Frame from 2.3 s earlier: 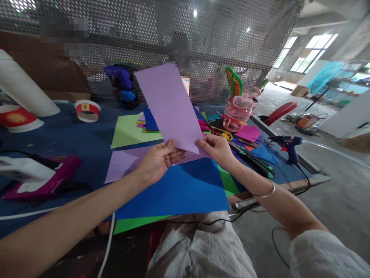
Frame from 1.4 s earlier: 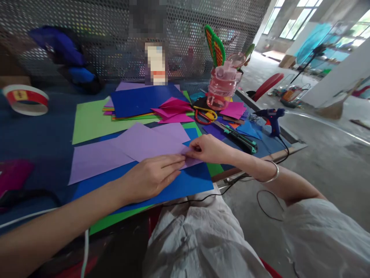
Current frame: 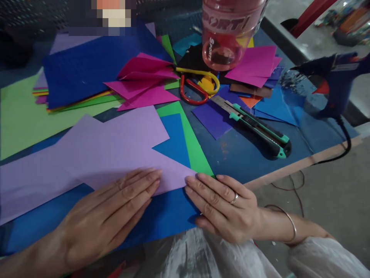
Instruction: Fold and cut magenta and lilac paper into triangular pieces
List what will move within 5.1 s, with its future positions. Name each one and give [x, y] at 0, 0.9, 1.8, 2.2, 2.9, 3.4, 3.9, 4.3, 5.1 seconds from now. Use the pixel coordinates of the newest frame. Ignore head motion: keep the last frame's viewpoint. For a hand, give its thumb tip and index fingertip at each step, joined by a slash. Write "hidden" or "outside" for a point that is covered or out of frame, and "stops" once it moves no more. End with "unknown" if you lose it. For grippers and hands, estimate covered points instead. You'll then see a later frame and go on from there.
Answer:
lilac paper sheet: [113, 158] [109, 158] [114, 162] [112, 163] [110, 164] [104, 161] [102, 161] [96, 162] [103, 162]
left hand: [132, 206]/[163, 191] [137, 205]/[159, 188] [145, 202]/[150, 190] [145, 202]/[150, 191] [148, 203]/[150, 191] [141, 202]/[167, 188] [132, 206]/[170, 195] [152, 226]/[168, 187] unknown
right hand: [193, 225]/[184, 192] [183, 185]/[199, 189] [177, 201]/[187, 200] [178, 195]/[181, 181] [174, 203]/[180, 179] [178, 187]/[179, 169] [179, 185]/[178, 167] [177, 181]/[182, 163] [171, 196]/[183, 204]

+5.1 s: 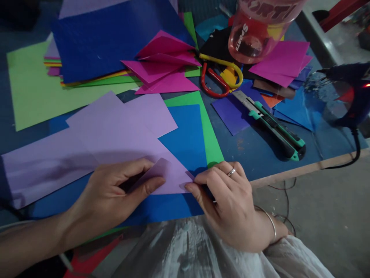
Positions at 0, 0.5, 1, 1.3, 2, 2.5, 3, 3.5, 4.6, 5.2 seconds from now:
lilac paper sheet: [127, 144] [129, 143] [129, 142] [128, 143] [132, 145] [134, 143] [141, 143] [139, 143] [133, 151] [130, 151]
right hand: [189, 183]/[197, 191] [189, 180]/[197, 192] [192, 179]/[199, 194] [192, 177]/[200, 195] [194, 177]/[200, 197] [193, 179]/[203, 167] [202, 179]/[203, 161] [221, 187]/[207, 172] [204, 202]/[185, 195] [202, 203]/[184, 195]

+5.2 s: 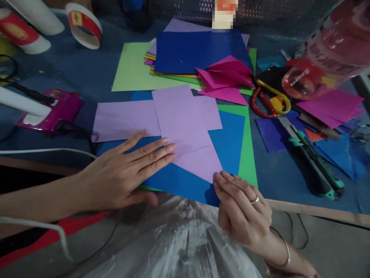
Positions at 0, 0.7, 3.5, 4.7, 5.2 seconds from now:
lilac paper sheet: [184, 130] [183, 132] [191, 131] [181, 131] [187, 138]
left hand: [163, 203]/[179, 161] [214, 254]/[209, 192] [170, 195]/[187, 167] [180, 196]/[179, 172] [170, 122]/[172, 128]
right hand: [226, 197]/[212, 183] [225, 195]/[214, 185] [241, 214]/[230, 194] [215, 196]/[200, 186] [210, 160]/[208, 140]

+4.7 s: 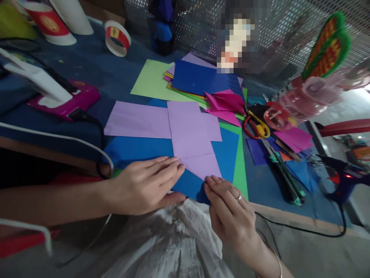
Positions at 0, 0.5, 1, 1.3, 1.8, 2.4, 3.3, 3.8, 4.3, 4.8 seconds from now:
lilac paper sheet: [191, 137] [196, 143] [190, 136] [189, 135] [190, 134] [191, 132] [191, 131] [193, 129] [192, 129] [191, 132]
left hand: [184, 194]/[185, 172] [187, 128]/[184, 134] [182, 165]/[187, 159] [185, 172]/[185, 169] [176, 161]/[182, 166] [180, 156]/[177, 161] [166, 160]/[177, 159] [183, 168]/[194, 153] [194, 183]/[196, 161] [174, 180]/[181, 165]
right hand: [214, 197]/[202, 186] [211, 165]/[212, 148] [203, 179]/[201, 156] [214, 175]/[200, 160] [227, 179]/[202, 165] [211, 164]/[205, 157] [205, 146]/[216, 146] [207, 145]/[210, 143] [203, 145]/[209, 142] [199, 145]/[210, 138]

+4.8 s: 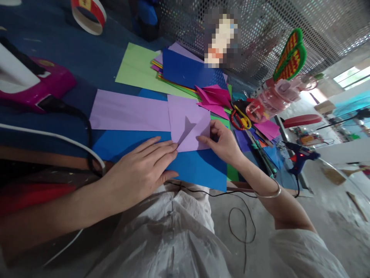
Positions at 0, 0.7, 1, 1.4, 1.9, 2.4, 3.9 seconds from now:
lilac paper sheet: [188, 124] [185, 122] [184, 122] [181, 122] [182, 122] [182, 121] [193, 99]
left hand: [177, 169]/[180, 156] [172, 166]/[183, 151] [177, 168]/[181, 161] [186, 178]/[190, 156] [188, 176]/[187, 156] [186, 176]/[185, 158] [202, 124]/[197, 116]
right hand: [196, 136]/[204, 130] [188, 135]/[197, 121] [189, 136]/[197, 123] [190, 136]/[199, 114] [188, 143]/[200, 120] [200, 143]/[209, 127] [209, 121]/[219, 106]

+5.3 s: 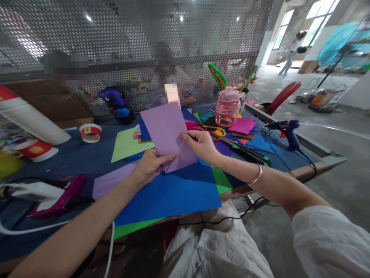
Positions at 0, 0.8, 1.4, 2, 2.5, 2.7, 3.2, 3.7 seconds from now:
lilac paper sheet: [169, 137] [165, 133] [165, 128] [166, 124] [161, 129] [156, 125] [150, 119] [148, 119]
left hand: [181, 156]/[177, 149] [177, 154]/[172, 146] [178, 158]/[175, 156] [180, 163]/[176, 168] [178, 155]/[171, 165] [175, 153]/[165, 165] [175, 151]/[163, 166] [169, 148]/[161, 162]
right hand: [178, 133]/[188, 145] [173, 145]/[186, 153] [176, 142]/[185, 149] [177, 138]/[189, 146] [170, 146]/[177, 151] [165, 156]/[176, 158] [167, 155]/[182, 156] [170, 145]/[175, 153]

